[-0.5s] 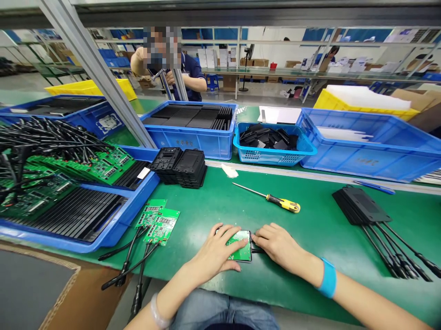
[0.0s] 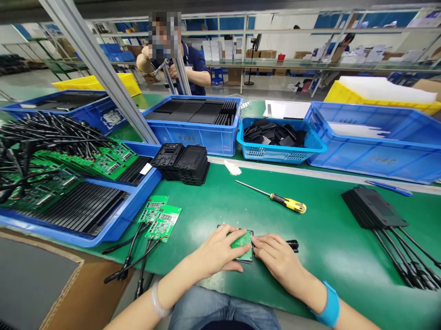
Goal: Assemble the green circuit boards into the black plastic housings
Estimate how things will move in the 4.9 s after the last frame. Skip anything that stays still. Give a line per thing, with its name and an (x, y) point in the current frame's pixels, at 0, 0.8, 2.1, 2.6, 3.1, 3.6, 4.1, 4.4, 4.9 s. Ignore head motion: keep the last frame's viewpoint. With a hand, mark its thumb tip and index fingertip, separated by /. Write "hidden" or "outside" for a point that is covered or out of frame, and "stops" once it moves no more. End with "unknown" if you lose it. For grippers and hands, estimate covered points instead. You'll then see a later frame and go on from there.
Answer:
yellow-handled screwdriver: (274, 197) (274, 197) (268, 193) (276, 214) (245, 229) (246, 233) (284, 250) (288, 222) (276, 200)
green circuit board with cables: (240, 245) (241, 246) (233, 242) (235, 240) (232, 238) (228, 237) (237, 248) (240, 248) (243, 249)
black plastic housing base: (241, 249) (243, 250) (234, 245) (235, 243) (229, 242) (225, 241) (237, 252) (240, 251) (245, 252)
left hand: (242, 273)/(248, 247) (246, 270)/(250, 249) (241, 300)/(249, 250) (244, 290)/(249, 249) (243, 289)/(251, 250) (248, 299)/(251, 251) (238, 282)/(249, 225) (245, 273)/(250, 244) (243, 271)/(251, 248)
right hand: (258, 254)/(252, 253) (259, 253)/(253, 254) (267, 201)/(274, 204) (245, 216)/(251, 223) (219, 223)/(220, 226) (218, 241)/(218, 247) (248, 251)/(249, 258) (261, 228)/(263, 229) (257, 220)/(257, 222)

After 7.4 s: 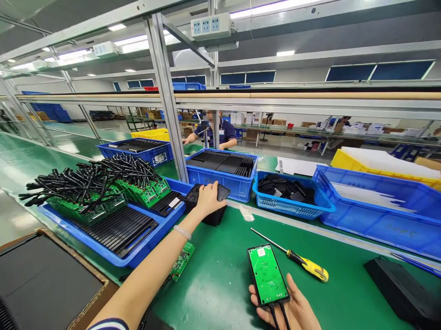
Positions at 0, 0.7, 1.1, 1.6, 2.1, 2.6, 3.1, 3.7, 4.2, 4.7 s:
black plastic housing base: (267, 276) (265, 273) (254, 285) (252, 285) (252, 267) (263, 296) (264, 301) (259, 301) (257, 302) (253, 295)
black plastic housing cover: (218, 192) (243, 274) (243, 277) (242, 276) (250, 257) (260, 286) (263, 293) (258, 294) (257, 293) (254, 287)
left hand: (226, 202)/(220, 185) (235, 256)/(252, 246) (253, 307)/(247, 247) (252, 323)/(250, 247) (245, 274)/(240, 259) (259, 299)/(256, 295) (261, 308)/(263, 299) (256, 305)/(260, 294) (249, 296)/(253, 287) (242, 292)/(245, 280)
right hand: (288, 274)/(256, 281) (268, 290)/(262, 259) unknown

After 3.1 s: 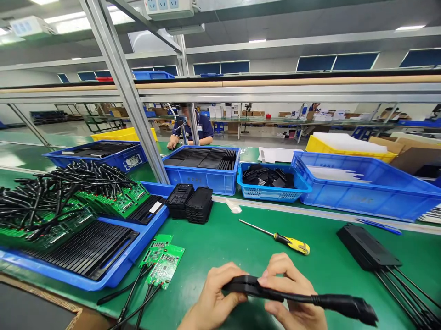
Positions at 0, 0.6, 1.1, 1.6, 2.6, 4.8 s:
black plastic housing base: (254, 290) (249, 290) (247, 292) (243, 286) (265, 306) hidden
black plastic housing cover: (252, 282) (244, 287) (243, 288) (241, 280) (262, 295) hidden
left hand: (252, 296)/(253, 287) (247, 295)/(250, 282) (238, 289)/(243, 279) (231, 287)/(234, 274) (252, 304)/(257, 291) (139, 306)/(154, 285)
right hand: (269, 307)/(259, 290) (256, 304)/(258, 283) (249, 303)/(252, 288) (251, 295)/(254, 285) unknown

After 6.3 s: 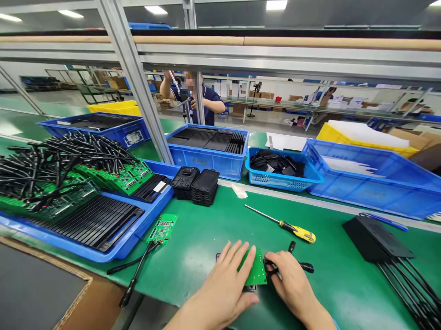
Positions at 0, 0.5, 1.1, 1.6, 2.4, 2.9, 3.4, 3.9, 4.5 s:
green circuit board with cables: (252, 269) (245, 270) (245, 268) (243, 266) (243, 268) (245, 265) (244, 261) (240, 266) (236, 270)
black plastic housing base: (247, 277) (243, 275) (243, 274) (241, 273) (241, 274) (243, 271) (241, 269) (239, 271) (238, 272)
left hand: (257, 298)/(257, 253) (242, 286)/(249, 260) (241, 295)/(249, 261) (240, 294)/(249, 261) (241, 294)/(250, 261) (242, 284)/(249, 266) (240, 301)/(246, 271) (243, 304)/(246, 271) (251, 318)/(249, 270)
right hand: (276, 266)/(265, 259) (260, 274)/(256, 276) (259, 276)/(261, 284) (257, 262)/(260, 269) (260, 279)/(254, 280) (260, 276)/(252, 272) (260, 277)/(249, 272) (264, 291)/(250, 273) (288, 227)/(289, 230)

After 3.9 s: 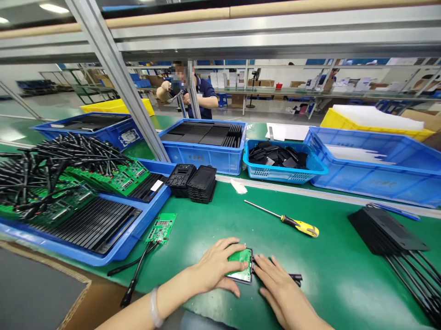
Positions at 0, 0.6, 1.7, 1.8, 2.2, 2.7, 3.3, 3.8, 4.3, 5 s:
yellow-handled screwdriver: (283, 218) (282, 219) (237, 271) (223, 269) (266, 284) (272, 265) (274, 227) stops
green circuit board with cables: (238, 265) (237, 266) (226, 256) (224, 255) (235, 269) (239, 270) (233, 265) (236, 277) (284, 237) (280, 247)
black plastic housing base: (239, 269) (238, 269) (223, 259) (222, 258) (234, 273) (239, 273) (234, 268) (236, 280) (283, 241) (280, 250)
left hand: (243, 302)/(246, 268) (251, 315)/(249, 267) (277, 329)/(261, 266) outside/(262, 269) (243, 320)/(246, 242) (244, 310)/(249, 253) (216, 182)/(201, 165) (214, 178)/(200, 170) (214, 181)/(202, 173) (213, 184)/(205, 171)
right hand: (264, 287)/(250, 270) (289, 222)/(290, 224) (211, 266)/(213, 274) (210, 272)/(214, 281) (240, 276)/(242, 284) (254, 265)/(257, 269) (253, 260)/(251, 240) (248, 284)/(244, 262) (290, 246)/(274, 240) (306, 247)/(273, 242)

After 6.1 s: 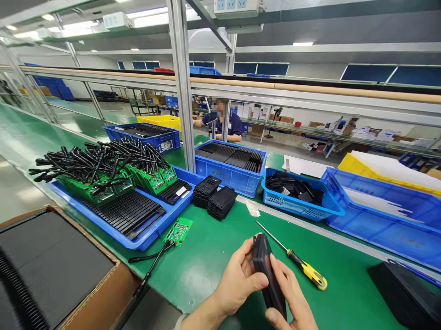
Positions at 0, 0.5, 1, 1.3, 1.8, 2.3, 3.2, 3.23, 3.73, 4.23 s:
black plastic housing base: (271, 278) (267, 277) (262, 276) (258, 274) (259, 263) (265, 279) (268, 288) (269, 288) (284, 299) (278, 291)
black plastic housing cover: (260, 266) (257, 268) (250, 266) (246, 265) (258, 252) (267, 268) (275, 279) (276, 278) (291, 290) (283, 279)
left hand: (266, 283)/(262, 238) (268, 299)/(260, 238) (252, 310)/(253, 233) (249, 310)/(250, 233) (251, 262)/(252, 249) (259, 291)/(256, 266) (264, 279)/(265, 276) (266, 280)/(267, 275) (276, 295)/(277, 284) (284, 315)/(307, 321)
right hand: (268, 308)/(268, 262) (262, 314)/(265, 263) (261, 315)/(263, 264) (258, 317)/(260, 263) (278, 280)/(260, 265) (281, 279)/(278, 271) (275, 293)/(278, 290) (277, 294)/(279, 289) (295, 317)/(297, 306) (290, 327)/(290, 276)

